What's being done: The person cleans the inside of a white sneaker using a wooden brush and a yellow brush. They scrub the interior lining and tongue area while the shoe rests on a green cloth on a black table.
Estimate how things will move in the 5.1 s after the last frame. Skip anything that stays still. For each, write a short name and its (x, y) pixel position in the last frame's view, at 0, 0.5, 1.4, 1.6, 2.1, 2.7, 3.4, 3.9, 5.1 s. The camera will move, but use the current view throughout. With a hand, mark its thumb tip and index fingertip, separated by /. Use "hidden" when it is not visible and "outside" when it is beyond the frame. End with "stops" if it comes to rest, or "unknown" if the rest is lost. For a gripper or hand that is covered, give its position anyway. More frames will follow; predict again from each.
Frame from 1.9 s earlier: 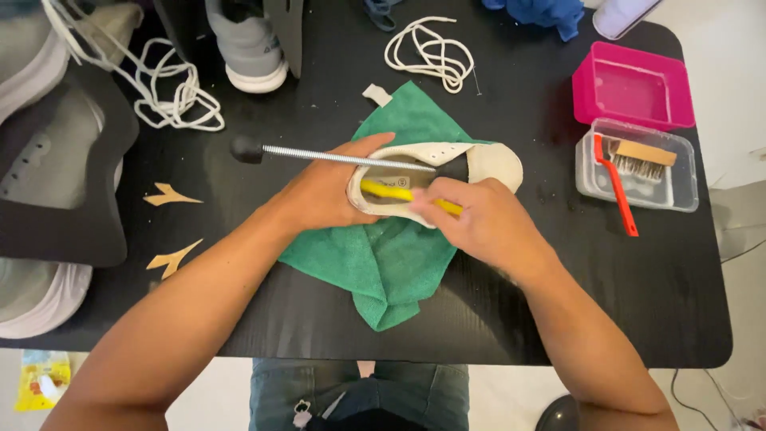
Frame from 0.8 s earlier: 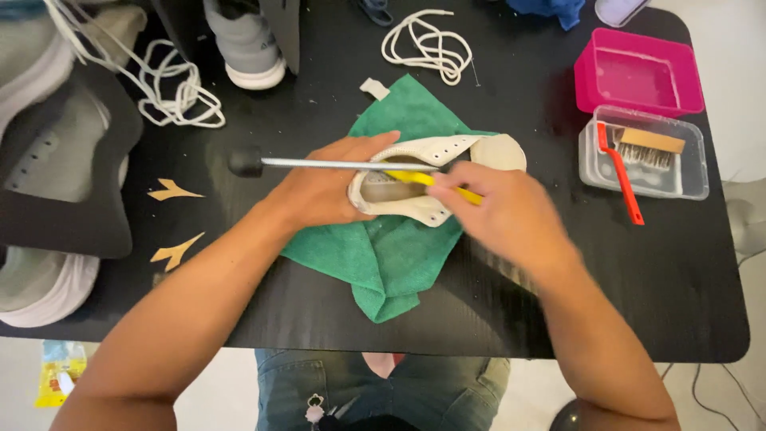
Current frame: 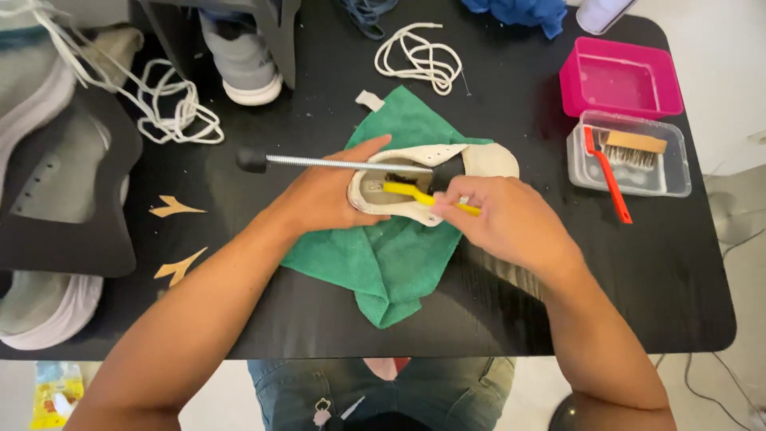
yellow brush: (440, 202) (424, 208) (429, 205) (446, 218) (428, 214) (448, 216) (442, 202) (433, 196) (439, 199)
right hand: (438, 207)/(452, 210) (417, 211)/(424, 210) (420, 211)/(439, 217) (443, 220)/(465, 237) (417, 216)/(436, 234) (440, 215)/(466, 238) (439, 209)/(425, 195) (442, 203)/(440, 202) (450, 204)/(443, 208)

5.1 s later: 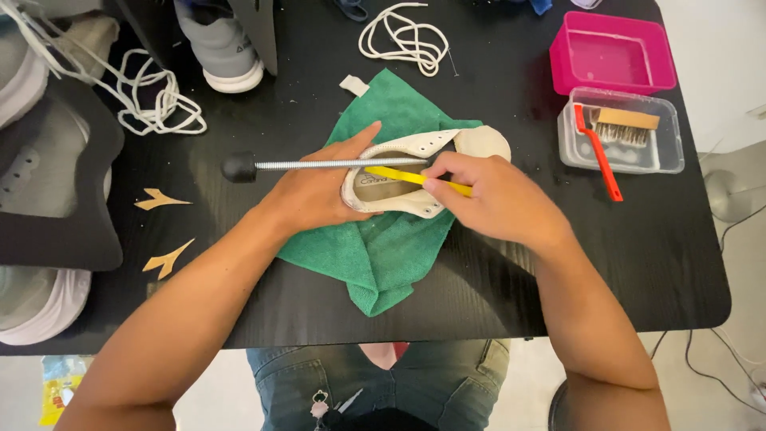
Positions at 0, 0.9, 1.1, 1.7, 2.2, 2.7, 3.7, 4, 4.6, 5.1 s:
yellow brush: (425, 181) (434, 171) (418, 168) (417, 167) (412, 183) (410, 191) (422, 167) (448, 177) (421, 175) (431, 173)
left hand: (376, 218)/(378, 127) (375, 208)/(373, 118) (378, 208)/(372, 115) (376, 208)/(370, 114) (378, 208)/(374, 118) (375, 206)/(371, 113) (380, 209)/(369, 111) (381, 207)/(382, 121) (386, 201)/(373, 122) (379, 210)/(377, 111)
right hand: (435, 185)/(429, 190) (437, 168)/(437, 176) (417, 177)/(425, 189) (422, 175)/(428, 183) (428, 190)/(424, 202) (423, 194)/(420, 206) (427, 180)/(422, 178) (443, 187)/(441, 191) (434, 189)/(438, 194) (434, 184)/(432, 182)

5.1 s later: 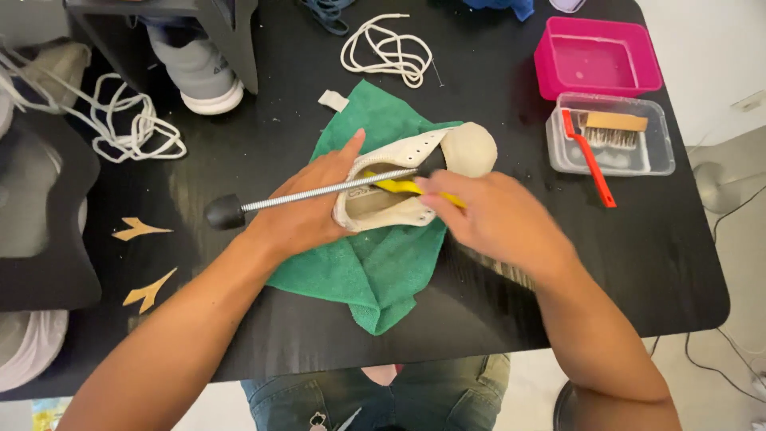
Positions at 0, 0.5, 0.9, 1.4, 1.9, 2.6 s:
yellow brush: (424, 190) (525, 160) (700, 144) (683, 166) (694, 184) (694, 184)
metal spring shoe tree with black ends: (330, 189) (342, 183) (343, 183) (352, 181) (334, 186) (406, 151)
left hand: (373, 229)/(366, 129) (374, 227)/(357, 128) (366, 231)/(349, 139) (367, 226)/(353, 129) (362, 233)/(355, 133) (367, 215)/(365, 167)
right hand: (428, 202)/(425, 200) (553, 157)/(546, 175) (708, 151)/(697, 161) (687, 134)/(688, 148) (350, 240)/(356, 181) (417, 158)/(418, 143)

